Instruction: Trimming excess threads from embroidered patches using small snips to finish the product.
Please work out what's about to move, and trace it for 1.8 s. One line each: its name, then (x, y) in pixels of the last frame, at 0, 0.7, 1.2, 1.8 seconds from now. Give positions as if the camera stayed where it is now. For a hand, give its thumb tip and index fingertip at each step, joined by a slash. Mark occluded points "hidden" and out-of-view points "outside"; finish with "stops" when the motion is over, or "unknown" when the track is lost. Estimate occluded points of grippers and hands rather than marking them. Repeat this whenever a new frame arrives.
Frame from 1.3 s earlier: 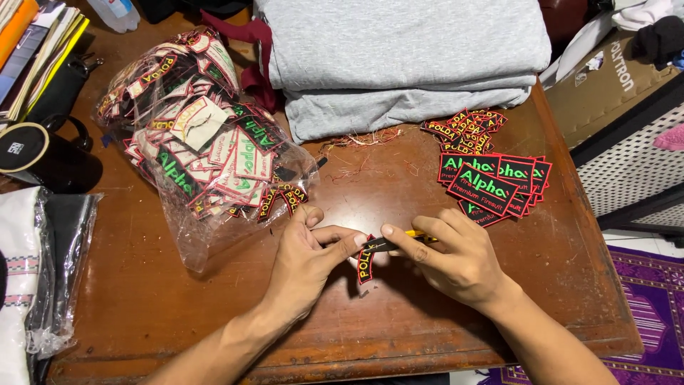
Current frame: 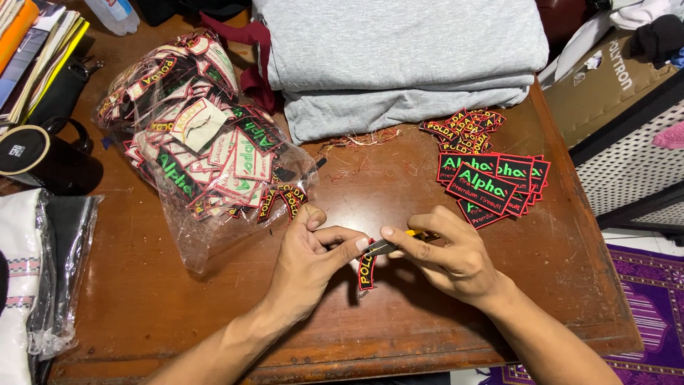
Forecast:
curved POLDA embroidered patch: (367, 266) (358, 253) (368, 264) (365, 253)
yellow-handled thread snips: (393, 242) (413, 204) (415, 237) (417, 234)
left hand: (363, 241)/(321, 232) (356, 233)/(314, 228) (369, 243)/(343, 233) (379, 259)/(361, 239)
right hand: (396, 260)/(388, 233) (424, 203)/(391, 201) (388, 245)/(386, 244) (385, 240)/(386, 243)

